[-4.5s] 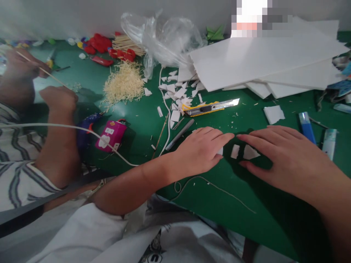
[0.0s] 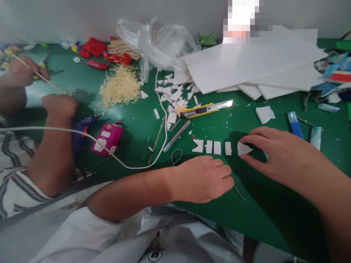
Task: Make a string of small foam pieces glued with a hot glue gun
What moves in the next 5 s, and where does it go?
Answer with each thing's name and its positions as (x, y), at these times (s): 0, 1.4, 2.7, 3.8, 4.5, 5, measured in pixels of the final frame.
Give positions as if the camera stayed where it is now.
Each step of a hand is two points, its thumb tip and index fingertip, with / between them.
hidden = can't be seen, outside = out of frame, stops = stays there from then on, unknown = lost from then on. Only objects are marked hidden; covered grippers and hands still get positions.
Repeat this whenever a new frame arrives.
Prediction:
thin grey string: (237, 191) (225, 157) (212, 186) (224, 177) (223, 176) (229, 176)
left hand: (222, 182)/(217, 185) (221, 162)/(216, 157) (220, 156)/(234, 146) (214, 154)/(230, 144) (215, 152)/(226, 138) (230, 159)/(234, 152)
right hand: (244, 150)/(239, 143) (237, 154)/(236, 158) (248, 203)/(246, 209) (243, 184)/(250, 190) (241, 185)/(244, 190) (239, 171)/(244, 178)

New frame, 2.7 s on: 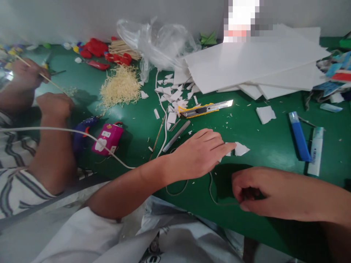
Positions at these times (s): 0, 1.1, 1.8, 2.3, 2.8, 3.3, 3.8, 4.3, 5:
thin grey string: (211, 186) (223, 178) (222, 177) (227, 176) (234, 161) (205, 150) (210, 147) stops
left hand: (219, 156)/(233, 146) (213, 155)/(229, 144) (215, 152)/(226, 139) (229, 160)/(233, 152) (230, 169)/(229, 172) (197, 148)/(196, 152) (199, 147)/(199, 148) (194, 143)/(193, 147) (194, 145)/(193, 148)
right hand: (247, 204)/(245, 210) (242, 185)/(249, 191) (240, 186)/(243, 191) (238, 172)/(243, 179) (247, 153)/(246, 158) (239, 153)/(235, 156) (247, 152)/(240, 151) (243, 150)/(238, 148) (243, 149)/(235, 151)

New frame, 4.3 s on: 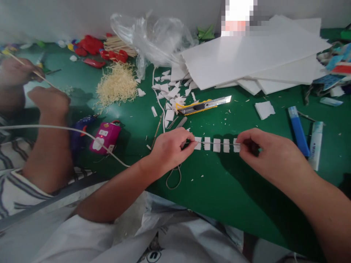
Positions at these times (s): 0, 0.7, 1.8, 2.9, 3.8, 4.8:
thin grey string: (207, 142) (206, 143) (207, 152) (212, 166) (184, 158) (185, 158)
yellow utility knife: (203, 106) (203, 106) (203, 106) (203, 106) (207, 105) (191, 175)
left hand: (192, 141)/(191, 145) (192, 142)/(191, 145) (194, 151)/(196, 154) (206, 164)/(209, 167) (194, 115)/(199, 104) (172, 184)/(180, 175)
right hand: (242, 146)/(237, 145) (242, 145)/(234, 147) (250, 164)/(248, 166) (209, 169)/(214, 173) (216, 168)/(224, 176) (217, 165)/(224, 170)

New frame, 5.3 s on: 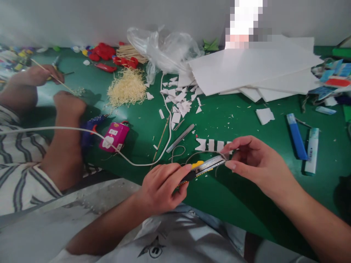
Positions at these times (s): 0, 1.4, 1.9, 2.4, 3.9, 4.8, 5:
thin grey string: (195, 153) (188, 148) (190, 150) (197, 179) (221, 166) (232, 154) (226, 145)
yellow utility knife: (200, 168) (198, 167) (202, 165) (158, 138) (198, 119) stops
left hand: (182, 177)/(190, 169) (195, 175)/(195, 158) (198, 168)/(201, 151) (163, 146)/(164, 125) (214, 170)/(210, 179) (225, 154)/(226, 155) (215, 146)/(217, 150)
right hand: (224, 161)/(228, 151) (217, 161)/(223, 169) (216, 161)/(226, 172) (223, 156)/(229, 167) (246, 147)/(241, 149) (267, 145)/(260, 147) (271, 136)/(268, 141)

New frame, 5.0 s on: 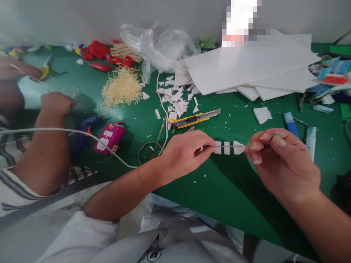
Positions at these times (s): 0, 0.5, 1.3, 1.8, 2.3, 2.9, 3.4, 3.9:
thin grey string: (222, 146) (219, 138) (214, 145) stops
left hand: (212, 146)/(214, 150) (203, 138)/(205, 141) (196, 144)/(195, 147) (195, 142)/(195, 145) (199, 142)/(200, 144) (203, 142)/(202, 147) stops
right hand: (268, 137)/(264, 142) (253, 134)/(261, 135) (238, 148)/(241, 150) (239, 147)/(241, 150) (248, 141)/(249, 145) (243, 146)/(243, 143) stops

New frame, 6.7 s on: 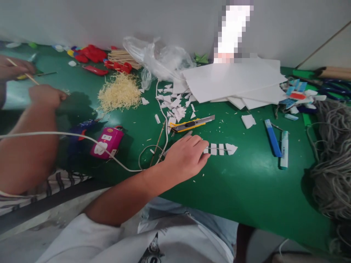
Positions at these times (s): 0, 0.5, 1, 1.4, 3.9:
thin grey string: (211, 148) (140, 156) stops
yellow hot glue gun: hidden hidden (311, 147) (281, 148) (270, 168)
left hand: (206, 152)/(205, 149) (210, 157)/(209, 152) (222, 147)/(219, 149) (226, 147)/(221, 150) (225, 145)/(221, 149)

